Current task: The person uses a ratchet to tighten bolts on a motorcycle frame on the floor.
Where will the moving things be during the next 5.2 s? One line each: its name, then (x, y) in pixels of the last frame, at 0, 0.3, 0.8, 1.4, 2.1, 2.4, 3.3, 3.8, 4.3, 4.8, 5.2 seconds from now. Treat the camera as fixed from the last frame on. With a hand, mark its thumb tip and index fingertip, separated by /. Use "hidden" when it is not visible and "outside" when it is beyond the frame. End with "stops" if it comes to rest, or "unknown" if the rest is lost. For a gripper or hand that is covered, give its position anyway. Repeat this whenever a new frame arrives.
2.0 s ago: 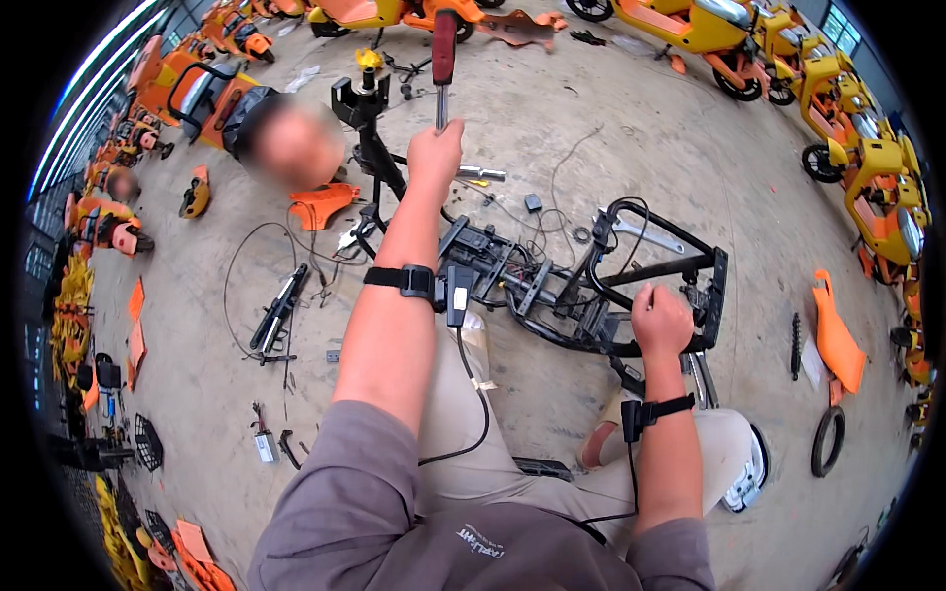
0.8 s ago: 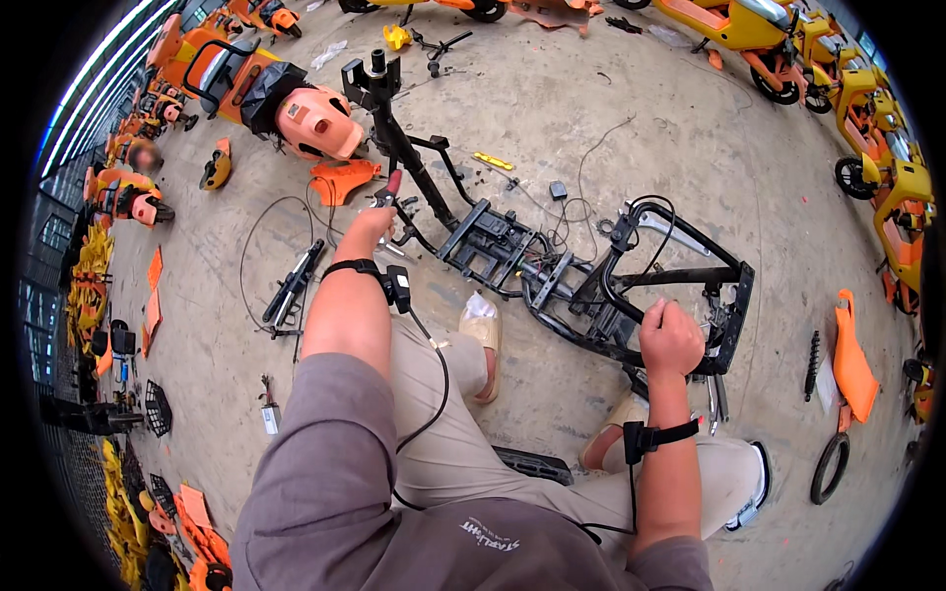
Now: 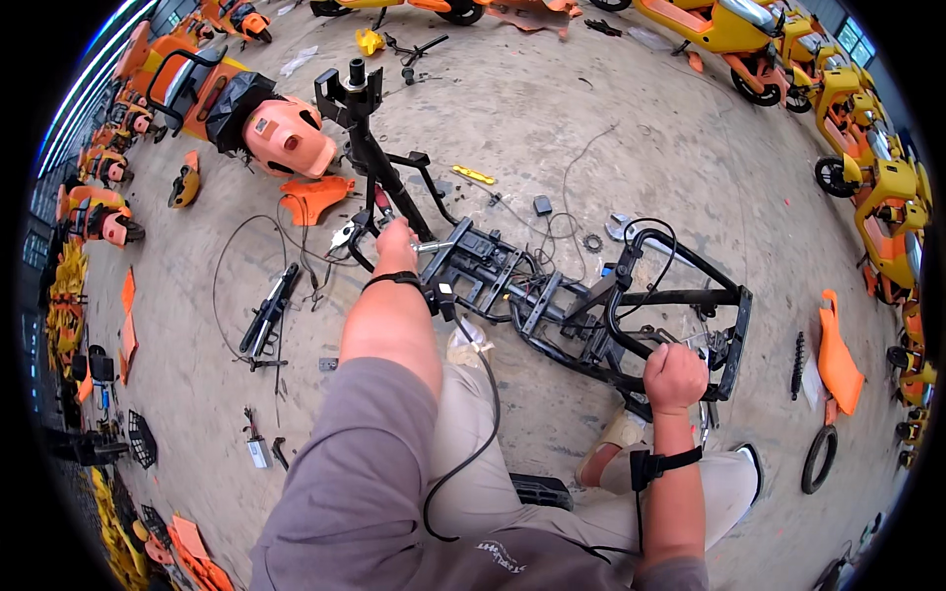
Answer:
ratchet wrench with red and black handle: (390, 217) (403, 209) (404, 202) (426, 158) (508, 211) (505, 204) (516, 217) (541, 219) (533, 223) (558, 217) (657, 339)
black metal motorcycle frame: (544, 300) (560, 300) (612, 340) (619, 347) (628, 376) (641, 392) (600, 333) (602, 328) (606, 308) (622, 321) (661, 353)
left hand: (404, 217)/(405, 222) (416, 209)/(418, 216) (423, 209)/(421, 202) (427, 141)/(436, 149) (525, 200)/(525, 213) (525, 199)/(523, 214) (536, 220)/(533, 233) (555, 226)/(551, 236) (545, 229)/(542, 241) (569, 239)/(563, 250) (625, 341)/(622, 328)
right hand: (664, 343)/(668, 360) (667, 335)/(674, 350) (669, 321)/(675, 329) (646, 326)/(655, 335) (673, 344)/(682, 342) (718, 353)/(730, 349) (742, 299)/(719, 316) (735, 292)/(722, 308) (734, 271)/(719, 282) (731, 272)/(743, 262) (667, 351)/(680, 334)

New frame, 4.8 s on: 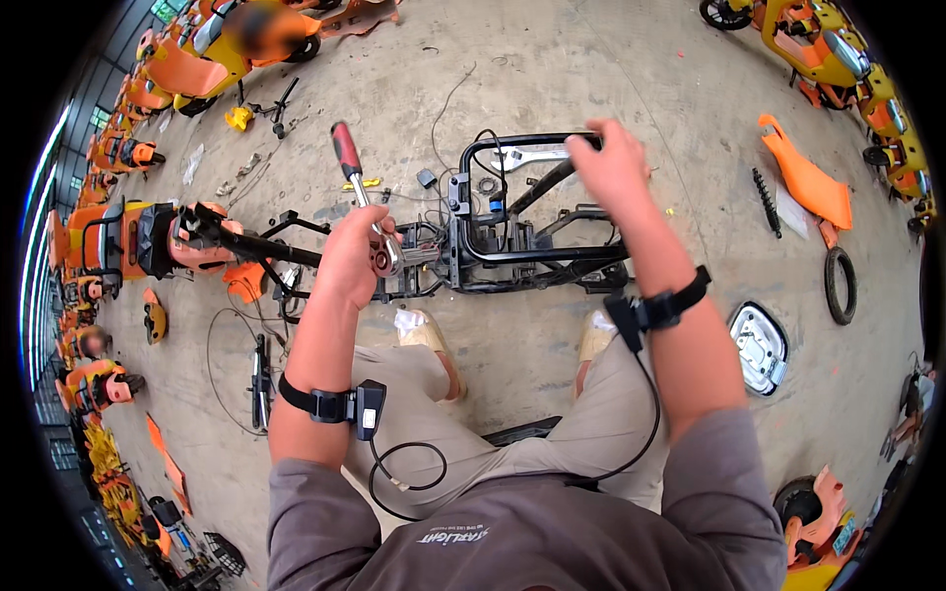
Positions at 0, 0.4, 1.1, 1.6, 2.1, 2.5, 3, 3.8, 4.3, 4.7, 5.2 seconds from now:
ratchet wrench with red and black handle: (362, 195) (498, 247) (517, 192) (513, 168) (508, 153) (530, 160) (548, 145) (560, 140) (546, 145) (530, 147) (533, 149)
black metal motorcycle frame: (458, 248) (416, 265) (416, 265) (416, 265) (416, 265) (416, 265) (416, 265) (416, 265) (416, 265) (428, 316) (445, 318)
left hand: (380, 206)/(385, 216) (465, 265)/(457, 255) (453, 195)/(463, 159) (451, 190)/(449, 155) (451, 187)/(438, 161) (490, 164)/(485, 150) (492, 161)/(491, 159) (500, 153)/(503, 151) (503, 160)/(495, 154) (487, 159)/(475, 152) (489, 160)/(473, 159)
right hand: (573, 142)/(593, 126) (518, 253)/(524, 231) (551, 226)/(585, 227) (548, 178)/(571, 170) (540, 155)/(556, 144) (553, 162)/(567, 152) (602, 155)/(611, 132) (617, 162)/(628, 117) (603, 160)/(611, 135) (594, 158)/(601, 145) (595, 156)/(599, 145)

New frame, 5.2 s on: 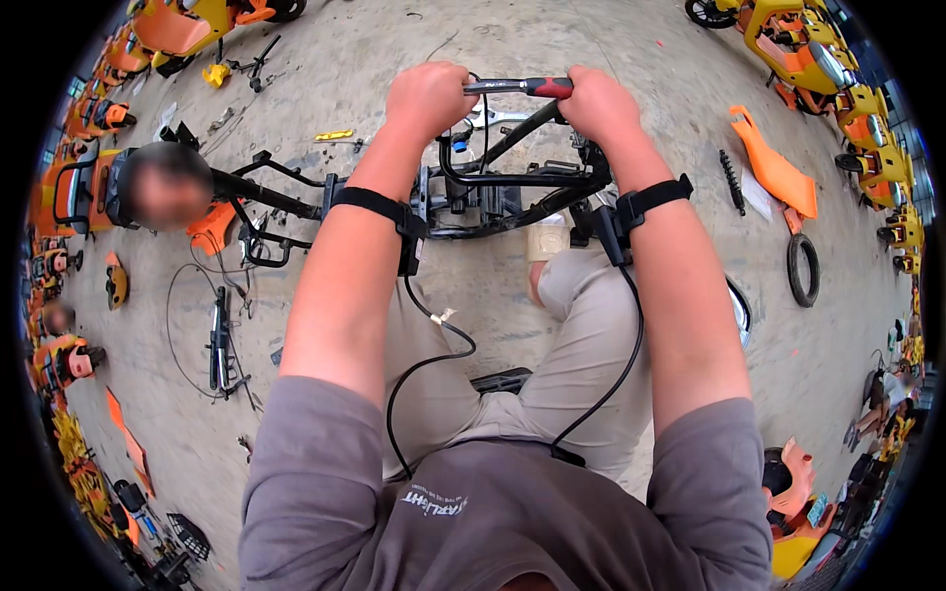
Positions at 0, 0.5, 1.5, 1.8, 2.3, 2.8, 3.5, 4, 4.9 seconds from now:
ratchet wrench with red and black handle: (514, 86) (511, 87) (506, 69) (493, 62) (505, 71) (509, 77) (520, 103) (521, 83) (520, 81)
left hand: (473, 91)/(457, 91) (471, 95)/(457, 90) (473, 83)/(461, 82) (455, 80)/(450, 85) (469, 86)/(452, 84) (466, 90)/(452, 94) (473, 100)/(459, 94) (469, 91)/(462, 83) (475, 82)/(469, 82)
right hand: (571, 97)/(575, 89) (575, 102)/(577, 93) (561, 67)/(560, 58) (534, 40)/(523, 24) (583, 36)/(568, 38) (599, 44)/(579, 51) (624, 108)/(612, 121) (623, 72)/(615, 82) (590, 44)/(586, 51)

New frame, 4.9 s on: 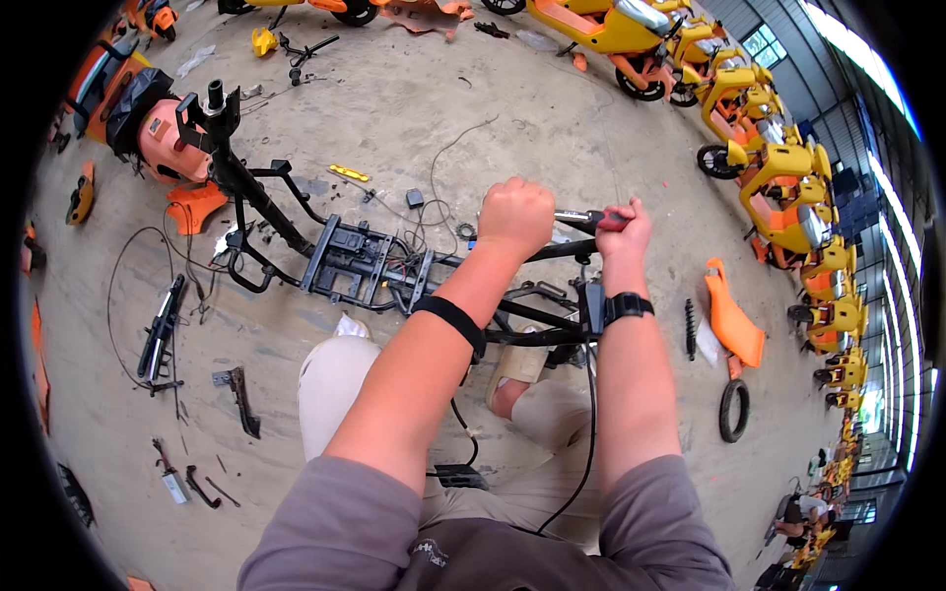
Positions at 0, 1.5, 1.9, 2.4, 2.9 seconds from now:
ratchet wrench with red and black handle: (571, 219) (587, 272) (582, 232) (591, 188) (593, 207)
left hand: (540, 210)/(535, 208) (550, 238)/(541, 228) (547, 214)/(544, 213) (561, 198)/(557, 199) (564, 211)/(558, 207)
right hand: (637, 200)/(632, 207) (663, 305)/(656, 310) (600, 259)/(617, 228) (593, 193)/(594, 183) (593, 214)/(606, 212)

